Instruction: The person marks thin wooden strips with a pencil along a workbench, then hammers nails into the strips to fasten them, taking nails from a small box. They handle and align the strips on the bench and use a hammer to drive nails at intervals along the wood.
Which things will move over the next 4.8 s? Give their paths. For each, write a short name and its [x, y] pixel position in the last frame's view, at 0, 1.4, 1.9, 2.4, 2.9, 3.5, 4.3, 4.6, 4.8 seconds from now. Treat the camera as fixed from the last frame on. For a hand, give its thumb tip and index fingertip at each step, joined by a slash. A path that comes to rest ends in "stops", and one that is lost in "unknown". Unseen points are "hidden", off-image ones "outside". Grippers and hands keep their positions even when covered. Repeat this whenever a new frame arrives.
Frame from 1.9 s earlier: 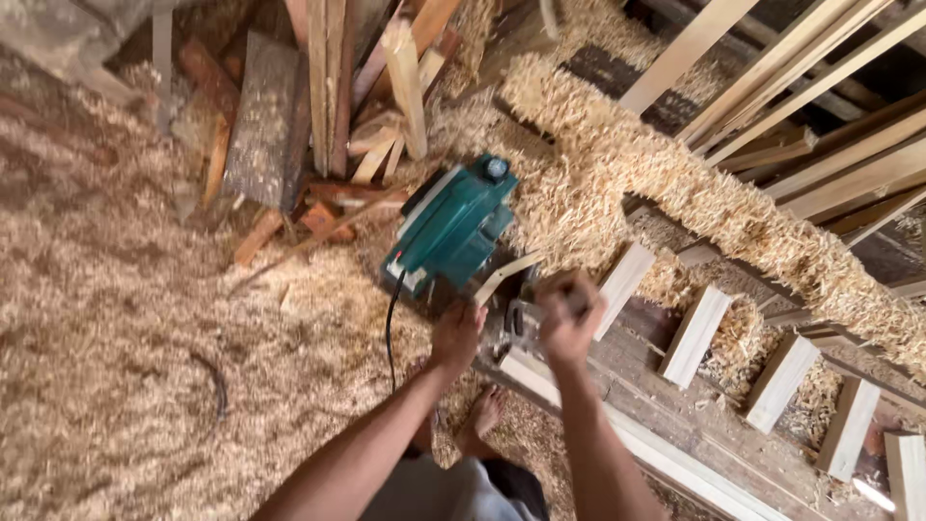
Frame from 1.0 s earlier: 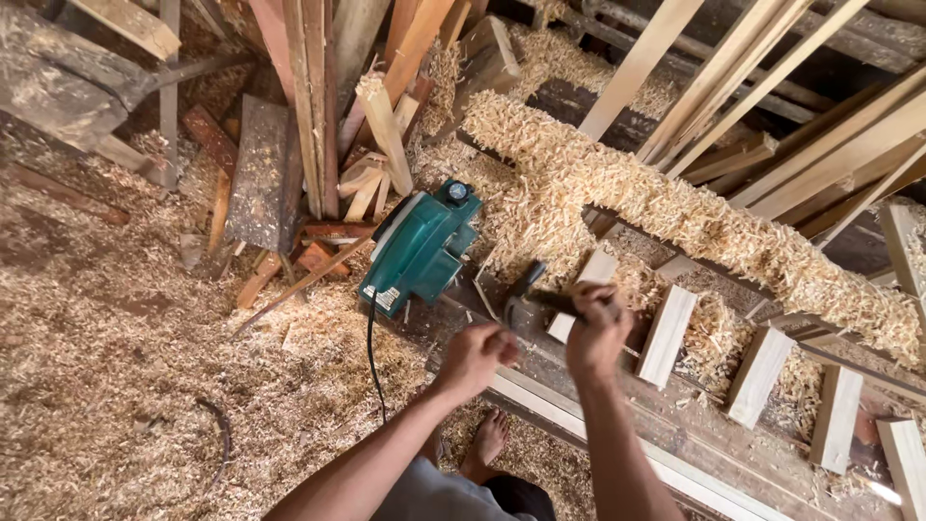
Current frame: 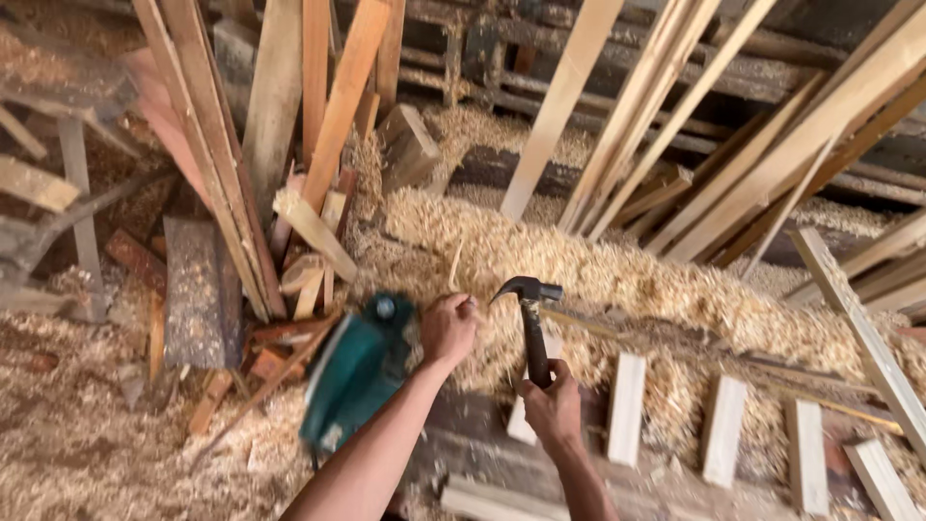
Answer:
claw hammer: [532, 330] [514, 304] stops
left hand: [467, 303]/[469, 305] [474, 384]/[471, 382] [449, 402]/[457, 390] [439, 391]/[435, 373] [549, 426]/[541, 424] outside outside unknown
right hand: [526, 385]/[537, 374] [528, 447]/[531, 434] [564, 504]/[568, 492] outside outside outside outside unknown

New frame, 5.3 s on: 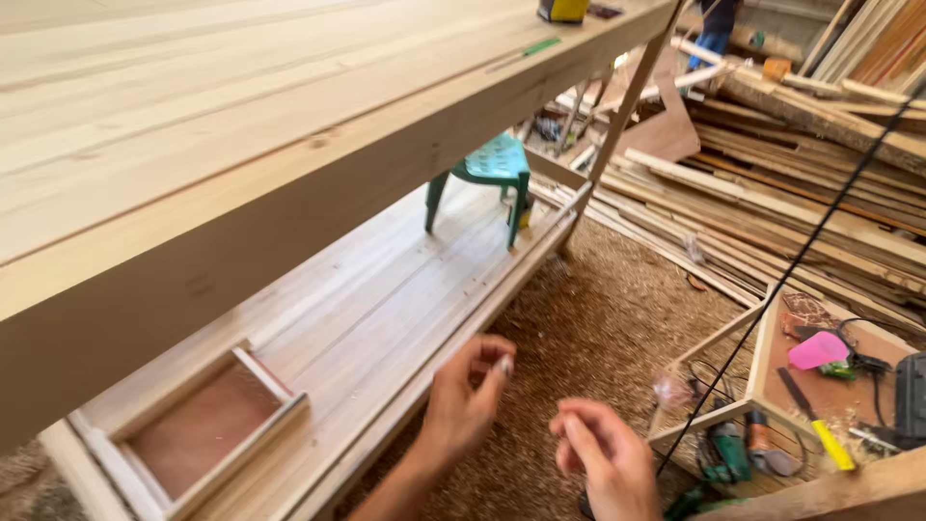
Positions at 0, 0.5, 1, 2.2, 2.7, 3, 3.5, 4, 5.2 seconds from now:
yellow and black nail box: [563, 9] [563, 9] outside [444, 161] outside hidden hidden hidden hidden
left hand: [509, 362]/[513, 353] [589, 158]/[592, 142] [584, 8]/outside [478, 166]/[455, 112] outside unknown
right hand: [572, 415]/[561, 402] [601, 179]/[591, 178] outside [513, 164]/[502, 148] outside unknown

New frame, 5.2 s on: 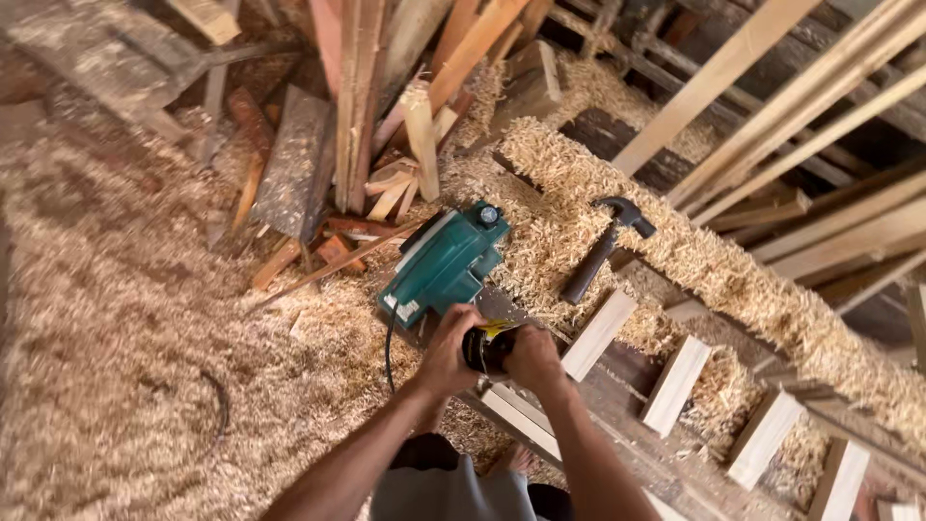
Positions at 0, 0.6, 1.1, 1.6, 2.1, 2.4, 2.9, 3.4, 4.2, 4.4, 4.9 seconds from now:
claw hammer: [600, 246] [600, 246] [600, 246] [600, 246] [600, 246] [600, 246] [600, 246] [674, 277] outside outside outside
yellow and black nail box: [489, 346] [474, 353] [481, 346] [468, 345] [458, 345] [458, 345] [458, 345] [458, 345] hidden hidden hidden
handful of nails: hidden hidden hidden [496, 322] [515, 328] [521, 329] [519, 297] [554, 331] outside outside outside
left hand: [499, 371]/[481, 328] [495, 376]/[470, 328] [482, 367]/[474, 309] [488, 300]/[520, 309] [502, 310]/[532, 314] [514, 300]/[527, 306] [540, 291]/[541, 303] [562, 304]/[564, 321] outside outside outside
right hand: [509, 356]/[513, 344] [499, 358]/[502, 349] [508, 343]/[507, 337] [510, 334]/[502, 321] [533, 336]/[529, 332] [554, 331]/[553, 327] [572, 306]/[563, 315] [639, 329]/[638, 317] outside outside outside

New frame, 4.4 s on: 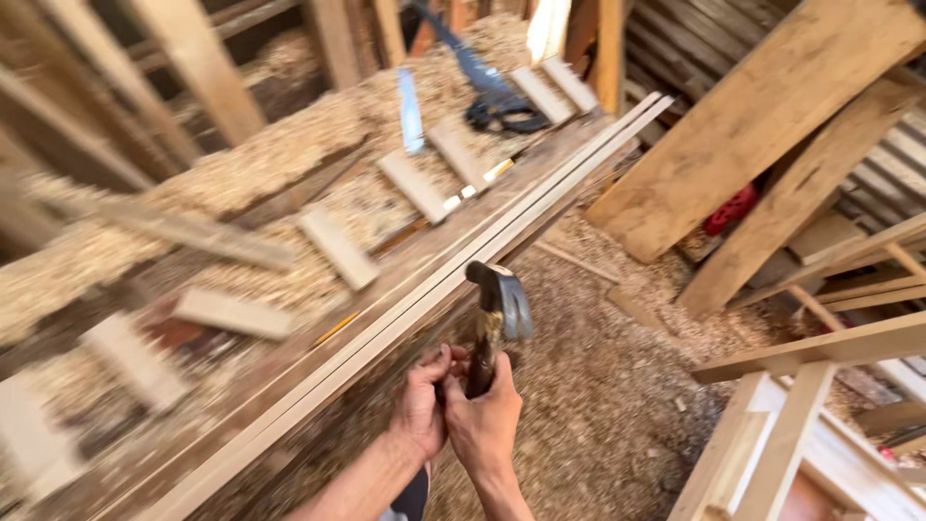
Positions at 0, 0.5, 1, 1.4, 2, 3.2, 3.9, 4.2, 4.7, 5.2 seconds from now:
claw hammer: [489, 330] [667, 193] [662, 102] [636, 93] [517, 117] [472, 131] stops
handful of nails: [419, 377] [577, 261] [593, 185] [555, 195] [493, 212] hidden hidden hidden hidden hidden
left hand: [443, 347]/[457, 355] [566, 231]/[577, 245] [579, 166]/[592, 167] [601, 143]/[606, 145] [479, 206]/[492, 198] [477, 216]/[482, 209] [555, 181]/[558, 183] [570, 173]/[573, 178] [562, 167]/[561, 164] [598, 151]/[595, 154]
right hand: [446, 368]/[464, 356] [624, 245]/[636, 241] [639, 151]/[644, 146] [624, 142]/[625, 135] [532, 155]/[542, 149] [510, 145]/[512, 132] [527, 111]/[540, 104] [554, 115]/[565, 117] [524, 119]/[537, 119] [560, 111]/[579, 107]

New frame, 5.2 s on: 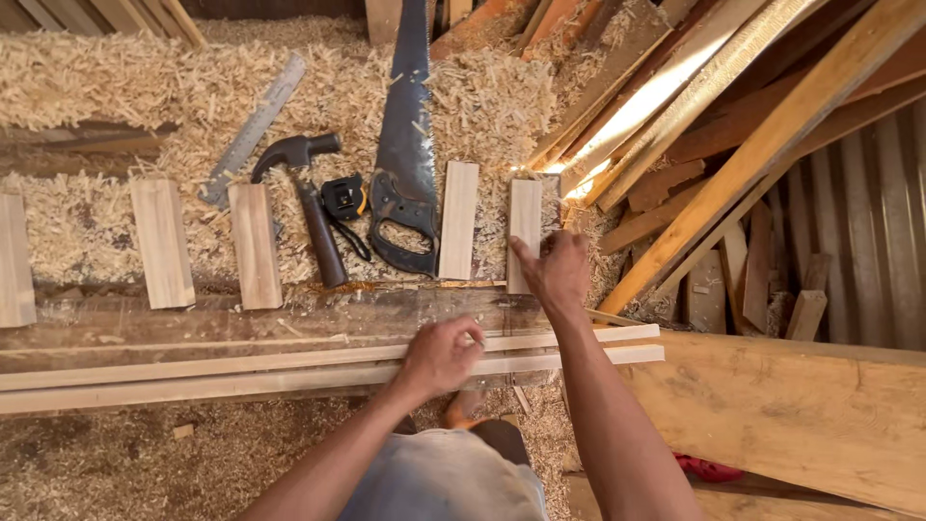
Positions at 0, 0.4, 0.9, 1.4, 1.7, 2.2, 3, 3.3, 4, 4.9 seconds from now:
long thin wooden strip: [326, 357] [326, 357] [316, 349] [319, 347] [319, 350] [312, 321] [322, 336] [311, 334] [308, 340] [304, 339]
long thin wooden strip: [326, 379] [347, 381] [321, 363] [327, 378] [273, 384] stops
short wooden block: [524, 232] [560, 228] [677, 313] [668, 314] [643, 317] [614, 327] [554, 317] [539, 315] [544, 320] [547, 317]
left hand: [484, 345]/[484, 342] [534, 379]/[528, 340] [513, 329]/[512, 324] [523, 363]/[512, 349] [516, 343]/[512, 309] [487, 298]/[500, 296] [540, 312]/[535, 298] stops
right hand: [512, 245]/[553, 252] [537, 243]/[568, 236] [637, 317]/[662, 293] [629, 315]/[653, 294] [604, 323]/[630, 301] [579, 339]/[594, 309] [553, 306]/[539, 285] [545, 302]/[530, 285] [547, 306]/[533, 287] [547, 301]/[542, 275]

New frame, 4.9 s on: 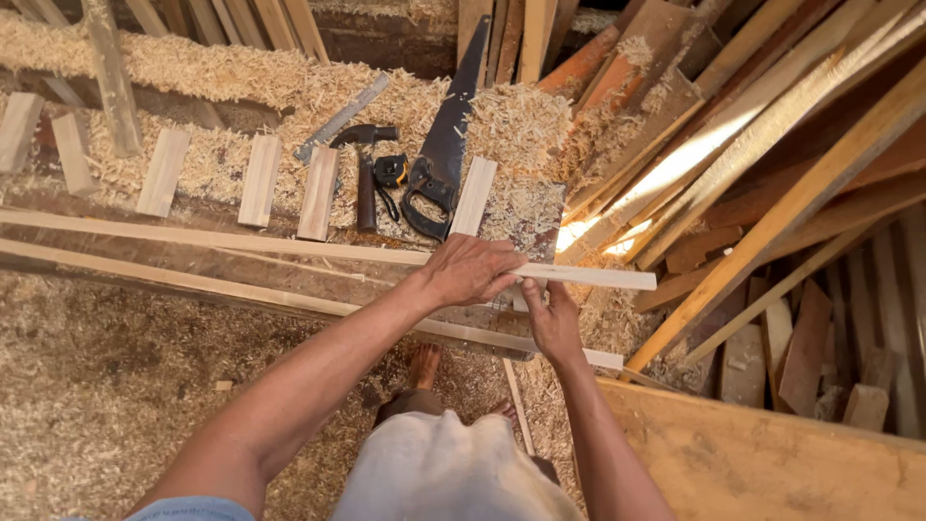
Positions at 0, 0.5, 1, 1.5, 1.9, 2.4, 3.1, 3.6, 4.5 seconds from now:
claw hammer: [365, 178] [365, 178] [365, 178] [371, 162] [546, 168] [572, 236] [580, 234] [583, 229] [599, 234]
long thin wooden strip: [326, 249] [303, 255] [276, 232] [286, 242] [325, 259] [335, 264] [328, 259] stops
left hand: [514, 277]/[513, 267] [521, 284]/[520, 286] [517, 285]/[520, 272] [520, 300]/[526, 280] [515, 309]/[516, 277] [527, 296]/[528, 285] [524, 198]/[554, 183] [539, 212]/[565, 187] [541, 261]/[543, 258]
right hand: [530, 280]/[539, 273] [463, 203]/[469, 202] [399, 220]/[407, 220] [377, 204]/[400, 204] [526, 226]/[544, 229] [547, 256]/[559, 260] [538, 252]/[548, 249] [541, 249]/[558, 247] [556, 243]/[573, 249]

